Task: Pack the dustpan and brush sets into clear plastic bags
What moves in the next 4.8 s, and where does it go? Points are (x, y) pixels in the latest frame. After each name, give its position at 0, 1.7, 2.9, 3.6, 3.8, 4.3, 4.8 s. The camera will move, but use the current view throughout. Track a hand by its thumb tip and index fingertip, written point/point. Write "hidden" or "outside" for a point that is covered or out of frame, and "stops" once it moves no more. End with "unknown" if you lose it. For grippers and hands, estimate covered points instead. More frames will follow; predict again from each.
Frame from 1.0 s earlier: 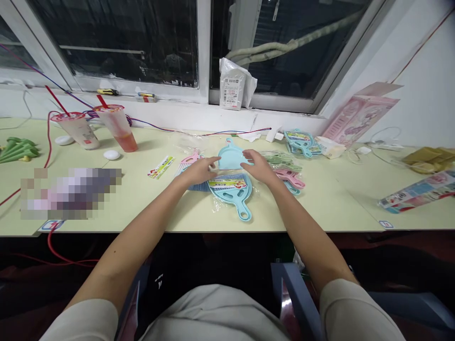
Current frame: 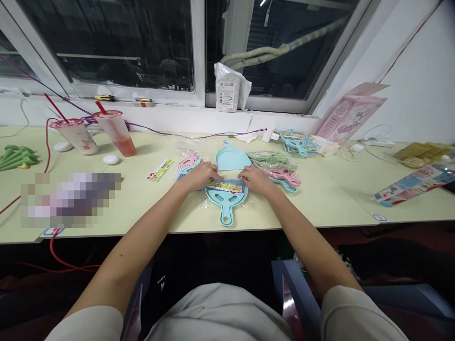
right hand: (245, 177)/(238, 179) (230, 190)/(225, 191) (240, 188)/(232, 189) (249, 183)/(245, 187) (251, 182)/(248, 187) (231, 184)/(220, 188) (235, 186)/(223, 189)

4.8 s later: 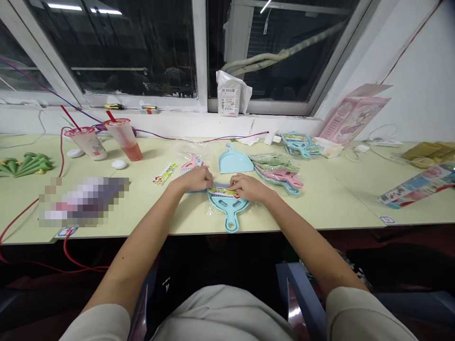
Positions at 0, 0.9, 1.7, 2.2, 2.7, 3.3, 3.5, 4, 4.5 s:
bagged blue dustpan and brush set: (229, 201) (233, 197) (234, 196) (230, 195) (242, 190) (261, 183) (260, 184) (258, 184) (254, 185)
left hand: (209, 184)/(211, 191) (211, 185)/(210, 184) (209, 170)/(212, 170) (207, 169)/(211, 168) (207, 168)/(211, 167) (207, 169)/(212, 168) (215, 174)/(220, 169) (213, 177)/(214, 171) (202, 169)/(201, 165)
right hand: (238, 188)/(226, 191) (242, 187)/(230, 190) (232, 222)/(239, 207) (244, 214)/(246, 211) (256, 209)/(258, 211) (274, 200)/(276, 201) (272, 202)/(276, 203) (265, 199)/(271, 199) (264, 177)/(269, 183)

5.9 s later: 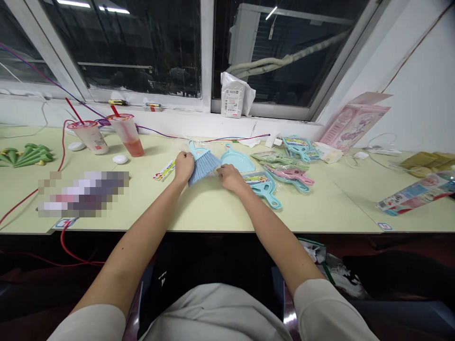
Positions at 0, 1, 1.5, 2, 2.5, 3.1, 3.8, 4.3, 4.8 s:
blue hand brush: (203, 162) (202, 162) (201, 161) (200, 160) (221, 162) (215, 185) (217, 183) (214, 185) (215, 191)
blue dustpan: (238, 161) (238, 161) (221, 170) (209, 187) (202, 194) (202, 194) (205, 201) (213, 199) (215, 198)
right hand: (222, 174)/(218, 175) (224, 165)/(221, 159) (201, 188)/(198, 188) (213, 212)/(212, 216) (231, 159)/(234, 159) (222, 180)/(227, 173) (228, 178)/(232, 170) (227, 180)/(228, 165) (228, 182)/(225, 177)

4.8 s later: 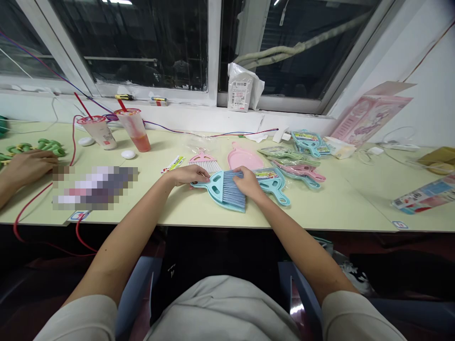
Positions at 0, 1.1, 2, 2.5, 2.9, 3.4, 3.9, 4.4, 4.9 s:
yellow and white label card: (173, 165) (173, 165) (175, 162) (177, 165) (179, 166) (211, 152) (235, 183) (232, 183) (231, 183)
left hand: (211, 182)/(210, 184) (209, 182)/(211, 181) (176, 169)/(169, 164) unknown
right hand: (235, 177)/(232, 172) (216, 188)/(214, 177) (234, 168)/(231, 171) (236, 167)/(233, 170) (237, 167)/(234, 170) (234, 162)/(235, 162) (233, 174)/(234, 159) (236, 177)/(233, 165) (223, 186)/(220, 175)

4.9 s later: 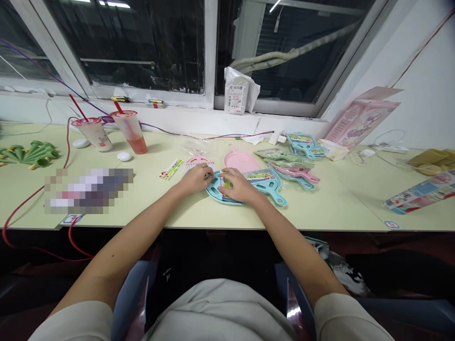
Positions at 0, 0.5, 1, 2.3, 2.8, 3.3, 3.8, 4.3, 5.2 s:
clear plastic bag: (196, 146) (196, 146) (196, 146) (197, 146) (196, 147) (203, 156) (216, 151) (234, 156) (237, 161)
left hand: (211, 177)/(214, 178) (211, 176)/(213, 179) (210, 174)/(213, 177) (183, 145)/(182, 144) (180, 141)/(178, 141) (189, 146)/(188, 141) (199, 146)/(196, 140) (211, 155)/(209, 151) (196, 183)/(204, 179)
right hand: (220, 188)/(217, 177) (225, 197)/(219, 180) (225, 192)/(218, 178) (236, 172)/(230, 172) (238, 171)/(233, 173) (238, 166)/(242, 162) (236, 163)/(238, 166) (241, 161)/(239, 158) (248, 162)/(245, 156)

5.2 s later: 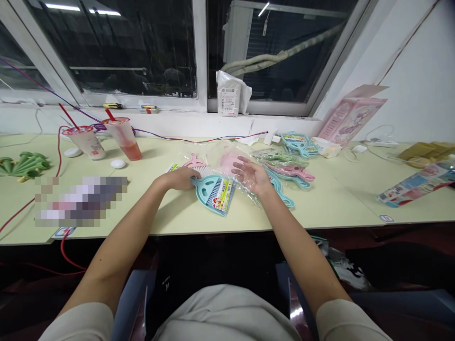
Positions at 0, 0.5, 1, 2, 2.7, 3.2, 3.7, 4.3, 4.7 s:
blue hand brush: (210, 191) (201, 193) (199, 194) (208, 194) stops
blue dustpan: (214, 196) (201, 201) (197, 202) (202, 198) stops
yellow and white label card: (223, 194) (201, 206) (195, 205) (190, 198) (198, 196) (199, 195) stops
clear plastic bag: (231, 164) (231, 165) (233, 166) (234, 165) (231, 167) (229, 174) (228, 178) stops
left hand: (193, 187)/(201, 183) (194, 174)/(202, 169) (207, 218)/(209, 210) (191, 218)/(199, 218) (185, 191)/(186, 191) (191, 188)/(187, 191) (191, 186)/(186, 190) (193, 183)/(190, 185) (195, 180)/(191, 181)
right hand: (243, 163)/(240, 158) (241, 165)/(238, 160) (243, 164)/(241, 160) (245, 164)/(243, 159) (240, 167)/(239, 162) (234, 172)/(234, 167) stops

